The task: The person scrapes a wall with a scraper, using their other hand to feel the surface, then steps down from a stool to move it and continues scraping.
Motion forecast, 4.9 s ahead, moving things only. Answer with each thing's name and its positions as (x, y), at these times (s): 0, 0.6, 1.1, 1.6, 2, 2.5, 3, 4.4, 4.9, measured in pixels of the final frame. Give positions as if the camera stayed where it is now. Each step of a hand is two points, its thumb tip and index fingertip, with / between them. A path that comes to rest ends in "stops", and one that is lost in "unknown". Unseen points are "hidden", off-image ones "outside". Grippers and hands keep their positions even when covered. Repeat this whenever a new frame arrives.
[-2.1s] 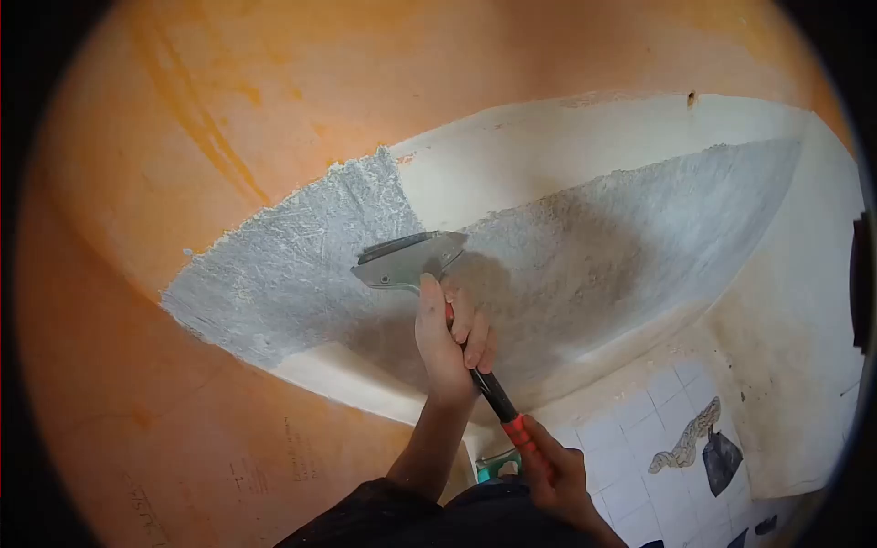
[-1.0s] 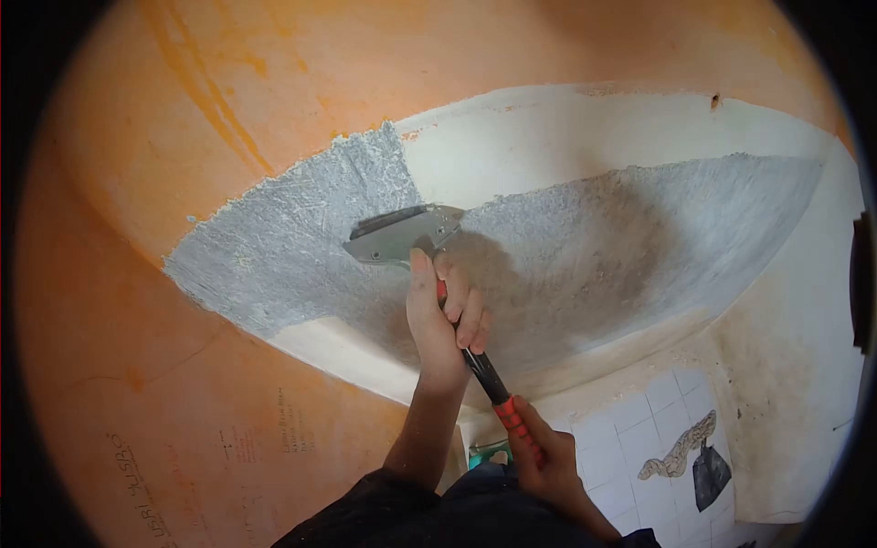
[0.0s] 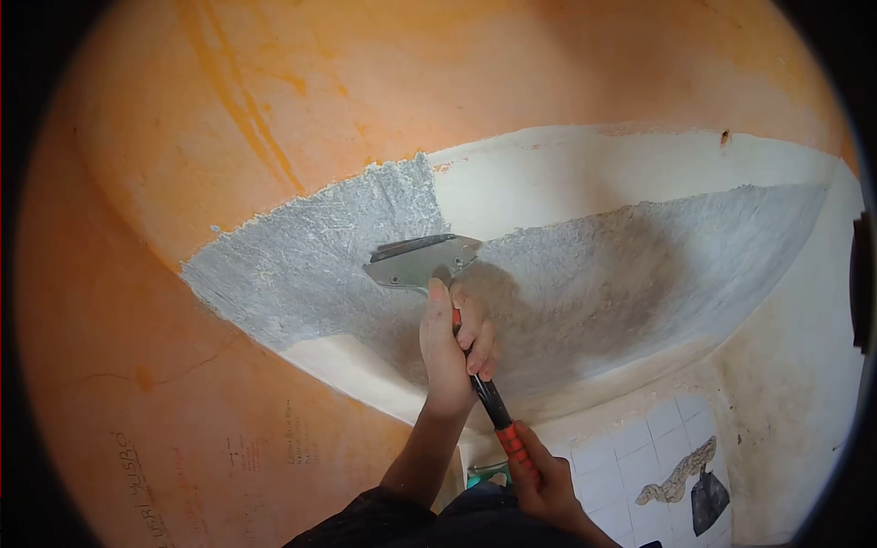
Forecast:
metal scraper with black and orange handle: (455, 318) (455, 309) (452, 310) (446, 298) (441, 283) (441, 287) (446, 284) (463, 339) (470, 323)
left hand: (426, 286)/(464, 299) (417, 275)/(465, 303) (419, 272)/(460, 292) (407, 260)/(448, 274) (405, 249)/(453, 270) (402, 244)/(449, 265) unknown
right hand: (512, 463)/(518, 420) (515, 461)/(523, 418) (509, 467)/(519, 420) (503, 466)/(513, 417) (506, 461)/(519, 412) (510, 460)/(520, 408) (504, 464)/(517, 409) (500, 469)/(508, 431) (506, 465)/(507, 462)

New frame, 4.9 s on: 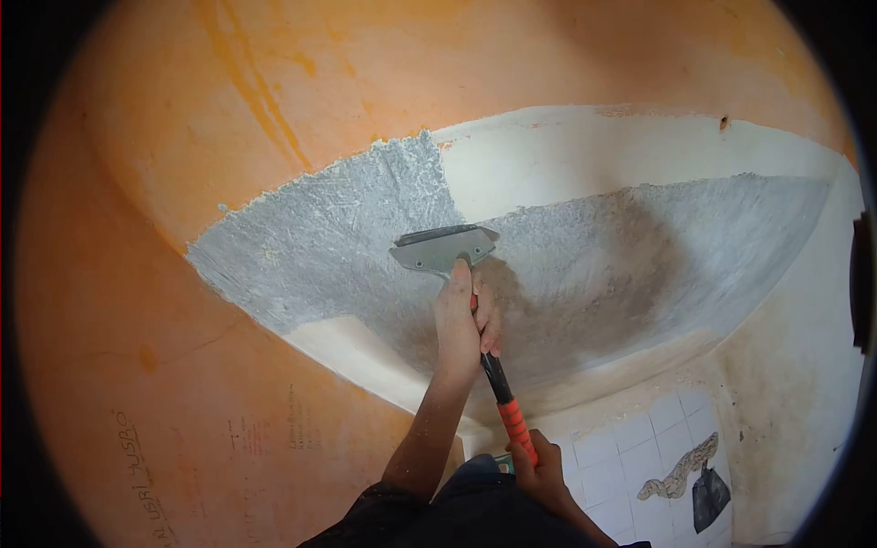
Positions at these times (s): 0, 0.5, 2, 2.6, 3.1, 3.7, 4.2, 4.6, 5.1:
metal scraper with black and orange handle: (473, 301) (474, 307) (461, 279) (456, 274) (453, 263) (452, 260) (448, 245) (452, 261) (454, 262)
left hand: (454, 263)/(481, 291) (454, 264)/(481, 292) (436, 242)/(470, 270) (429, 238)/(464, 263) (427, 220)/(463, 246) (425, 215)/(462, 240) (419, 202)/(457, 227) (425, 212)/(459, 251) (431, 220)/(462, 246)
right hand: (508, 449)/(510, 446) (512, 453)/(518, 458) (525, 447)/(531, 456) (523, 446)/(526, 462) (526, 441)/(528, 457) (521, 444)/(522, 461) (524, 439)/(526, 455) stops

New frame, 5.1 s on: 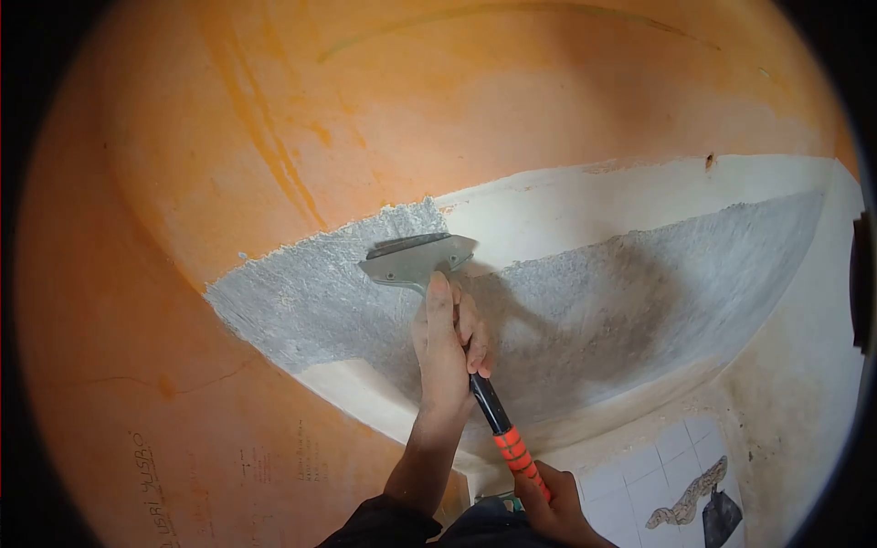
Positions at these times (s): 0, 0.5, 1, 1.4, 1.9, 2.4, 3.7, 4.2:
metal scraper with black and orange handle: (455, 315) (456, 316) (471, 362) (465, 345) stops
left hand: (434, 279)/(462, 301) (432, 279)/(463, 305) (453, 336)/(478, 354) (440, 344)/(460, 342) (432, 353)/(377, 324) stops
right hand: (520, 477)/(519, 485) (519, 472)/(522, 489) (517, 472)/(517, 467) (504, 447)/(507, 412) (485, 458)/(494, 423) (480, 457)/(490, 420) (489, 455)/(500, 419) (489, 455)/(495, 418)

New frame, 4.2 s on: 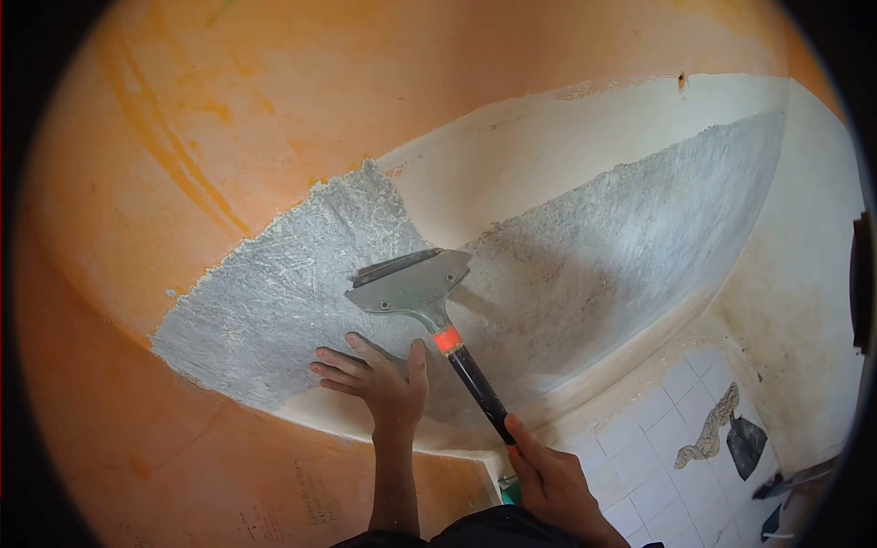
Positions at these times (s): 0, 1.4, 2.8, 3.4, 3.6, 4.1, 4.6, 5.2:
metal scraper with black and orange handle: (447, 340) (443, 335) (505, 302) (508, 304) (507, 302) (503, 297) (500, 293) (496, 299)
right hand: (514, 459)/(511, 416) (510, 455)/(507, 410) (554, 420)/(543, 379) (556, 412)/(540, 378) (552, 406)/(538, 373) (548, 417)/(537, 378) (548, 412)/(535, 374) (541, 427)/(532, 383)

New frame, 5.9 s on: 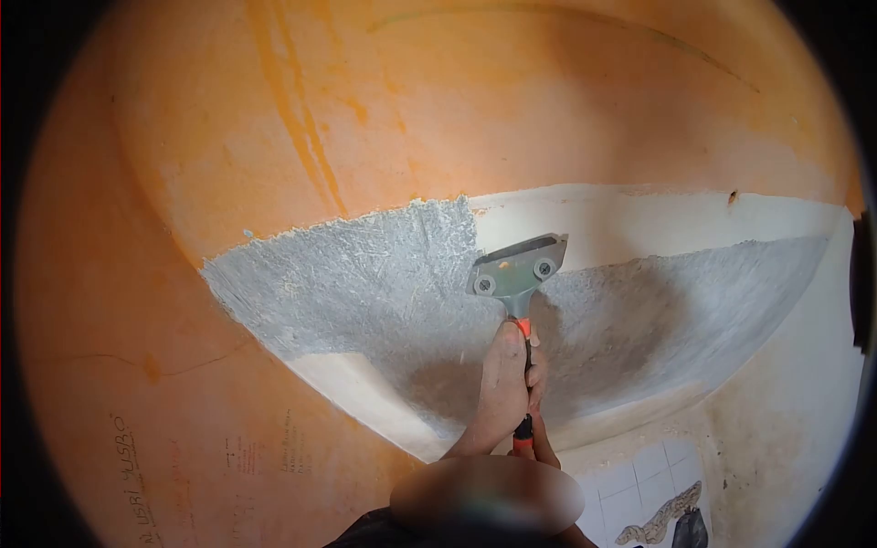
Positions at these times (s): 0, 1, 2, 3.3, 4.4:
metal scraper with black and orange handle: (521, 327) (527, 310) (528, 291) (483, 373) (485, 344)
left hand: (507, 325)/(534, 342) (509, 315)/(541, 333) (515, 299)/(542, 320) (469, 343)/(496, 353) (465, 313)/(494, 336)
right hand: (522, 445)/(526, 407) (528, 436)/(535, 395) (527, 438)/(530, 395) (502, 472)/(517, 433) (513, 468)/(515, 432)

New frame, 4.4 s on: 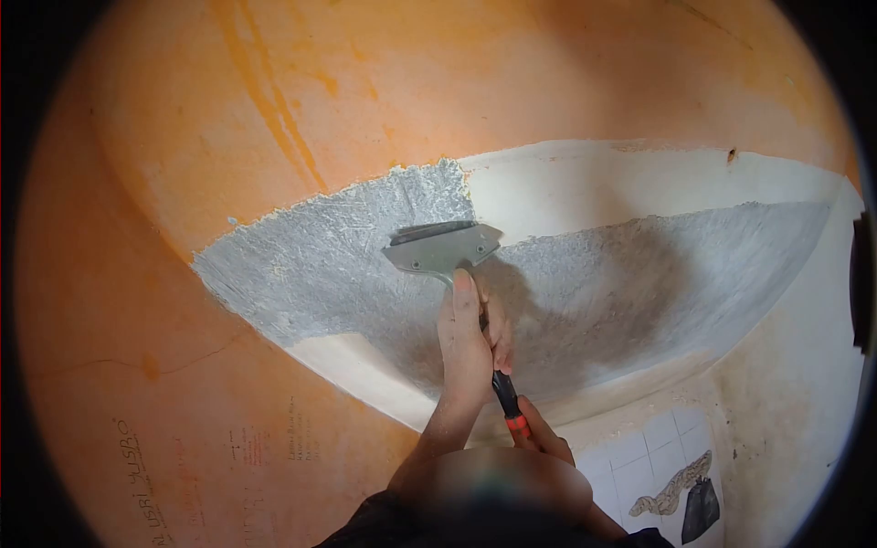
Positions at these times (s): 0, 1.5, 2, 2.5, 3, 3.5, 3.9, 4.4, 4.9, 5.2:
metal scraper with black and orange handle: (481, 314) (478, 295) (476, 286) (474, 285) (478, 292) (479, 296) (476, 280) (471, 272) (473, 275) (483, 343)
left hand: (455, 282)/(488, 304) (451, 249)/(486, 268) (448, 251)/(486, 264) (444, 246)/(482, 257) (454, 257)/(488, 268) (457, 257)/(486, 268) (449, 237)/(484, 248) (444, 239)/(480, 250) (447, 233)/(479, 241) (466, 313)/(489, 326)
right hand: (518, 444)/(519, 405) (534, 449)/(530, 399) (532, 449)/(527, 398) (534, 447)/(528, 399) (532, 448)/(521, 412) (535, 450)/(531, 400) (527, 442)/(524, 392) (531, 436)/(527, 385) (529, 443)/(523, 392) (501, 458)/(510, 420)

